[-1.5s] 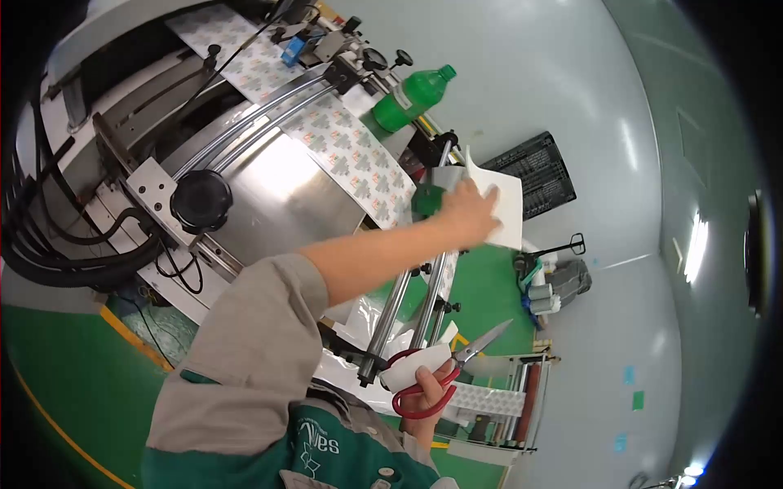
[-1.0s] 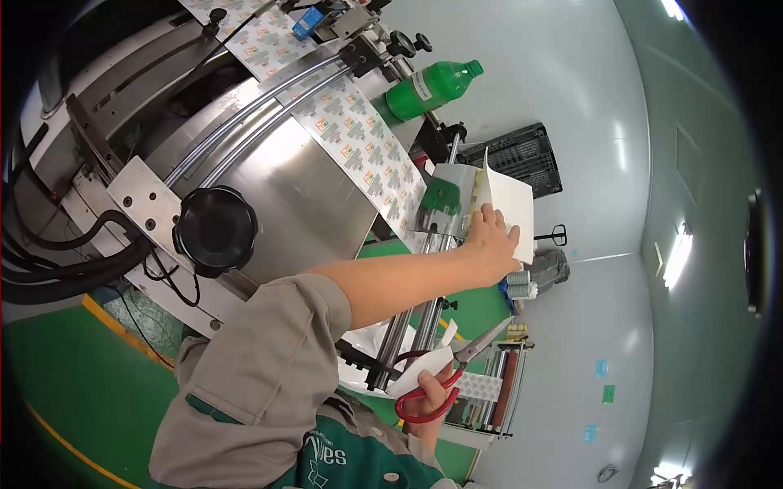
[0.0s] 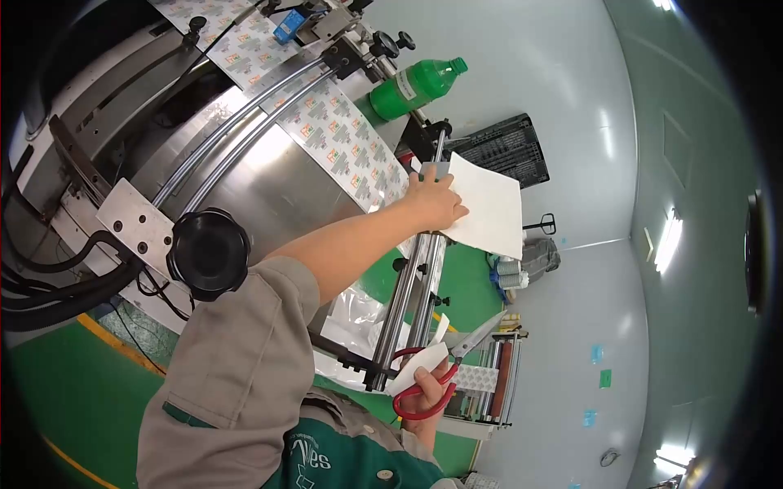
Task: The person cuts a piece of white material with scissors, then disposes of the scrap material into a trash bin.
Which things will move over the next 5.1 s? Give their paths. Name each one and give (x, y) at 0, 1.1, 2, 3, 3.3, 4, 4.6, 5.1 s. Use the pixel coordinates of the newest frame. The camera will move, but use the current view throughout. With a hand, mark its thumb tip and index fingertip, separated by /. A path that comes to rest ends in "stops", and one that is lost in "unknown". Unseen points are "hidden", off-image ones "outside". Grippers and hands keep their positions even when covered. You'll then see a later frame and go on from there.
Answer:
red-handled scissors: (454, 357) (454, 362) (452, 361) (448, 351) (447, 349) (451, 358) (475, 362) (517, 343)
small white paper scraps: (417, 366) (420, 371) (420, 369) (419, 363) (419, 361) (419, 371) (442, 369) (503, 327)
left hand: (463, 213)/(457, 206) (480, 198)/(479, 198) (466, 182)/(460, 166) (447, 203)/(452, 180) (449, 222)/(451, 182) (451, 220)/(453, 183) (461, 197)/(461, 173) (500, 348)/(508, 316)
right hand: (422, 371)/(432, 345) (424, 376)/(434, 354) (420, 375)/(431, 351) (419, 367)/(429, 339) (423, 366)/(429, 338) (423, 376)/(431, 351) (450, 375)/(458, 347) (485, 339)/(500, 315)

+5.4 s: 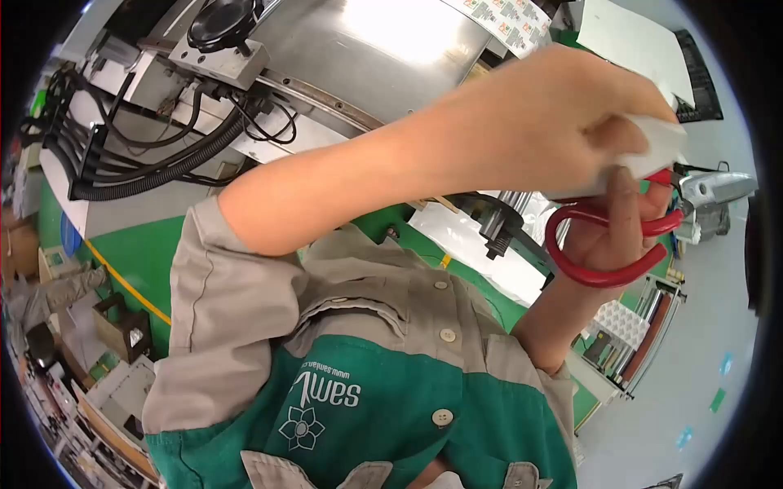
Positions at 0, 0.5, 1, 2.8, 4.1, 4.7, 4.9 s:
red-handled scissors: (679, 202) (671, 295) (592, 340) (270, 347) (219, 448) (240, 415) (278, 414)
small white paper scraps: (646, 149) (360, 265) (466, 160) (268, 438) (242, 444) hidden hidden
green trash bin lid: hidden hidden hidden (243, 474) (236, 462) (238, 438) (238, 438)
left hand: (619, 138)/(655, 118) (349, 271)/(351, 260) (460, 158)/(455, 148) (277, 443)/(280, 443) (249, 448)/(253, 447) (311, 433)/(318, 426) (369, 443)/(365, 432)
right hand: (627, 162)/(641, 133) (633, 307)/(663, 253) (594, 329)/(592, 325) (287, 353)/(279, 343) (226, 450)/(220, 446) (244, 416)/(243, 413) (268, 407)/(266, 406)

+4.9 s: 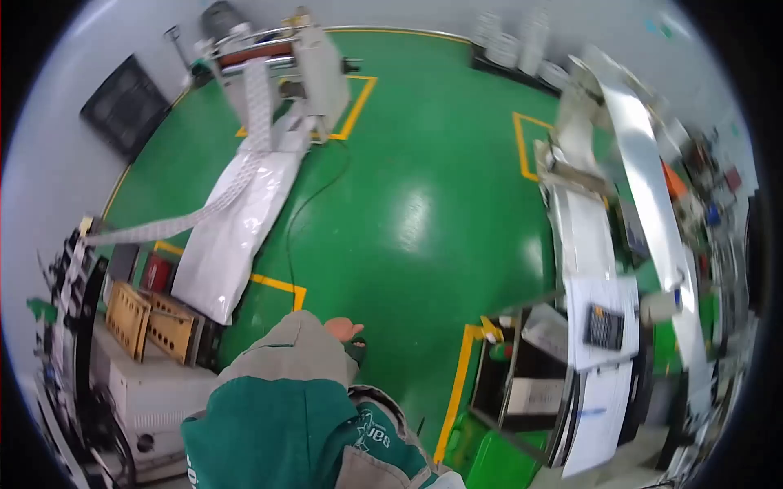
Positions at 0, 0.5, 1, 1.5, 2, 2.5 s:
red-handled scissors: (420, 430) (422, 321) (417, 195) (357, 159) (316, 125) (256, 88)
left hand: (362, 326)/(349, 335) (301, 244)/(302, 243) (259, 232)/(270, 249) (237, 189)/(243, 199) (214, 168)/(217, 176) (197, 157)/(200, 165)
right hand: (400, 445)/(409, 444) (425, 337)/(437, 338) (409, 202)/(420, 207) (360, 157)/(371, 158) (311, 125)/(318, 124) (255, 91)/(257, 91)

